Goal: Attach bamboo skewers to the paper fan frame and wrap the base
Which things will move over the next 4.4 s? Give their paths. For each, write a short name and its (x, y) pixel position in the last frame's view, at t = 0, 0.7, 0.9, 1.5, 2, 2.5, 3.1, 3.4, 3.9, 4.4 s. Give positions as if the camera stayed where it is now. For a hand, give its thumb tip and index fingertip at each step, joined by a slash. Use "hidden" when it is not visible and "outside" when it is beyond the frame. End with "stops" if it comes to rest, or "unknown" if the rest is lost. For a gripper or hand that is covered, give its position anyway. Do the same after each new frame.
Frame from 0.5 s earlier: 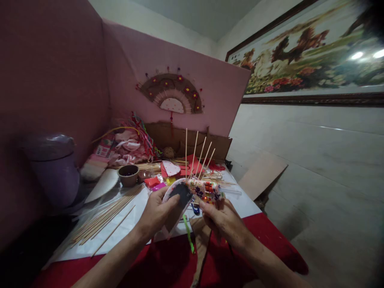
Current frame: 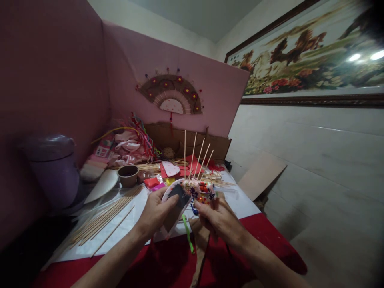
paper fan frame with bamboo skewers: (176, 203) (176, 204) (174, 205) (174, 205) (176, 205) (177, 206) (177, 204) (173, 200) (173, 198) (175, 184)
floral-patterned hot glue gun: (203, 191) (217, 182) (204, 192) (201, 192) (204, 190) (205, 189) (213, 186) (223, 185) (214, 200) (221, 206)
left hand: (182, 196)/(183, 192) (178, 196)/(181, 196) (180, 196)/(183, 195) (181, 197)/(184, 195) (182, 198)/(185, 195) (181, 199)/(185, 195) (181, 197)/(184, 195) (176, 192)/(177, 192) (174, 189)/(176, 188) (164, 179)/(165, 180)
right hand: (197, 202)/(197, 217) (209, 189)/(210, 208) (197, 200)/(203, 219) (194, 200)/(198, 217) (195, 197)/(203, 218) (196, 197)/(204, 218) (205, 193)/(207, 215) (217, 193)/(218, 201) (215, 199)/(209, 193) (178, 180)/(177, 181)

